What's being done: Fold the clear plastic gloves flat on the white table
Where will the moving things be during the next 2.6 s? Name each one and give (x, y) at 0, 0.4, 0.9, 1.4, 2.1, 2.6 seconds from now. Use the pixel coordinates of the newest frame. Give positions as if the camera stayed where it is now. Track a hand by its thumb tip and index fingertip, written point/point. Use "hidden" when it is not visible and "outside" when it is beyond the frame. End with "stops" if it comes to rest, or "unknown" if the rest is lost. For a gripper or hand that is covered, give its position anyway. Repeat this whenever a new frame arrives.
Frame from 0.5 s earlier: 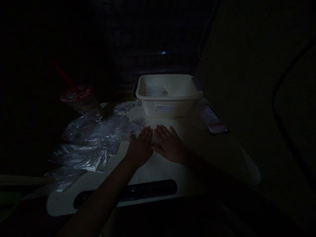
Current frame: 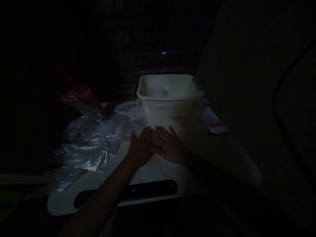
clear plastic glove: (154, 141) (154, 141) (158, 137) (160, 139) (155, 135) (153, 130)
left hand: (153, 143)/(153, 131) (153, 143)/(154, 131) (153, 142)/(151, 128) (152, 138)/(149, 126) (147, 133)/(148, 135) (140, 131)/(142, 128)
right hand: (152, 150)/(153, 132) (152, 150)/(153, 133) (166, 130)/(161, 126) (161, 134)/(161, 134) (160, 128)/(164, 133) (163, 127)/(166, 132)

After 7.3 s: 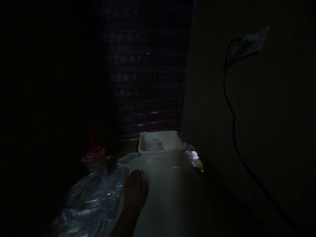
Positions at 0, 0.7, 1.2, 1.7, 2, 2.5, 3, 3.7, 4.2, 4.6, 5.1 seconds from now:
clear plastic glove: (144, 175) (144, 176) (146, 178) (144, 179) (146, 181) (145, 182) (143, 185) (149, 186) (151, 191) (158, 179) (157, 191)
left hand: (144, 182)/(142, 173) (145, 182)/(143, 174) (147, 184)/(145, 174) (141, 181)/(143, 172) (142, 183)/(145, 175) (137, 181)/(141, 174) (136, 182)/(141, 174) (144, 184)/(147, 179) (146, 184)/(149, 181) (142, 178)/(143, 178) (142, 178)/(144, 173)
right hand: (199, 164)/(200, 158) (187, 172)/(183, 167) (172, 183)/(167, 182) (173, 183)/(168, 181) (165, 183)/(160, 182) (164, 183)/(159, 182) (147, 192)/(148, 194) (151, 193)/(153, 194) (154, 176)/(152, 179) (164, 162)/(163, 165) (165, 165)/(164, 170)

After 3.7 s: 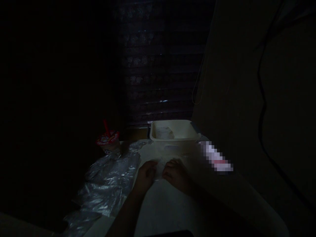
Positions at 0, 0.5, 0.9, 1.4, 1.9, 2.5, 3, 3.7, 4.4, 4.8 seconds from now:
clear plastic glove: (159, 170) (162, 175) (169, 165) (168, 176) (169, 176) (168, 174) (178, 183) (177, 188) (175, 192) (175, 193)
left hand: (155, 168)/(158, 164) (157, 169)/(160, 167) (153, 163)/(154, 163) (154, 163)/(155, 158) (156, 165)/(151, 156) (155, 167)/(152, 157) (171, 186)/(176, 182) outside/(190, 211) (184, 233)/(189, 209) outside/(195, 219)
right hand: (162, 177)/(164, 178) (165, 162)/(164, 165) (176, 150)/(174, 152) (177, 152)/(176, 158) (178, 155)/(176, 160) (183, 156)/(181, 161) (187, 167)/(185, 159) (199, 187)/(192, 177) (201, 193)/(192, 179) (198, 190)/(190, 178)

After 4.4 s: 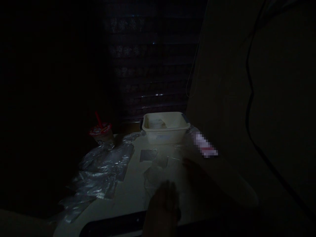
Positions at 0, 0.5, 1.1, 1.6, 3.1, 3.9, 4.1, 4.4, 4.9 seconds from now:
left hand: (172, 209)/(176, 190) (183, 219)/(182, 197) (187, 223)/(189, 206) (159, 194)/(158, 182) (148, 187)/(145, 172) (181, 214)/(178, 188) (182, 221)/(180, 193) (183, 225)/(181, 196) (187, 233)/(184, 199)
right hand: (188, 176)/(181, 165) (186, 174)/(180, 165) (165, 162)/(158, 157) (172, 163)/(168, 158) (170, 169)/(166, 160) (167, 174)/(162, 162) (173, 160)/(170, 151) (178, 162)/(173, 156) (167, 168)/(162, 161)

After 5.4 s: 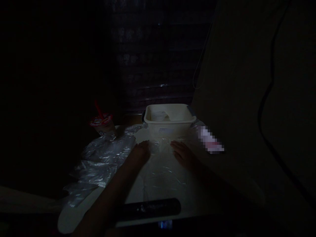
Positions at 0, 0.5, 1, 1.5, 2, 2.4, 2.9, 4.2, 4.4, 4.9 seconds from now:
small folded plastic glove square: (151, 147) (146, 143) (143, 141) stops
left hand: (146, 151)/(150, 144) (144, 146)/(145, 144) (145, 144)/(144, 137) (160, 203)/(167, 185) (143, 213)/(147, 198) (146, 209)/(145, 196) (145, 196)/(141, 186) (145, 212)/(150, 196) (143, 212)/(148, 195) (147, 197)/(151, 181)
right hand: (174, 152)/(169, 146) (174, 155)/(168, 149) (174, 155)/(168, 149) (183, 147)/(176, 143) (170, 148)/(166, 147) (138, 162)/(138, 160) (144, 155)/(142, 152) (171, 150)/(163, 150) (164, 154)/(163, 154) (158, 160)/(157, 148)

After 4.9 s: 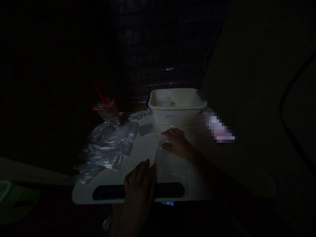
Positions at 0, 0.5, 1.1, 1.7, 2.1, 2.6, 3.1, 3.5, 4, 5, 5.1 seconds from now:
left hand: (151, 179)/(155, 166) (148, 188)/(152, 170) (146, 195)/(150, 180) (151, 191)/(153, 180) (149, 191)/(154, 182) (146, 192)/(151, 181) (149, 185)/(154, 166) (152, 194)/(156, 173) (155, 203)/(160, 180) (153, 203)/(157, 180) (152, 200)/(154, 177)
right hand: (162, 146)/(161, 135) (167, 138)/(165, 131) (157, 146)/(159, 146) (157, 146)/(158, 147) (158, 148)/(158, 148) (155, 148)/(157, 147) (165, 133)/(160, 135) (164, 137)/(160, 132) (149, 152)/(151, 134) (180, 131)/(177, 131) (188, 133)/(186, 136)

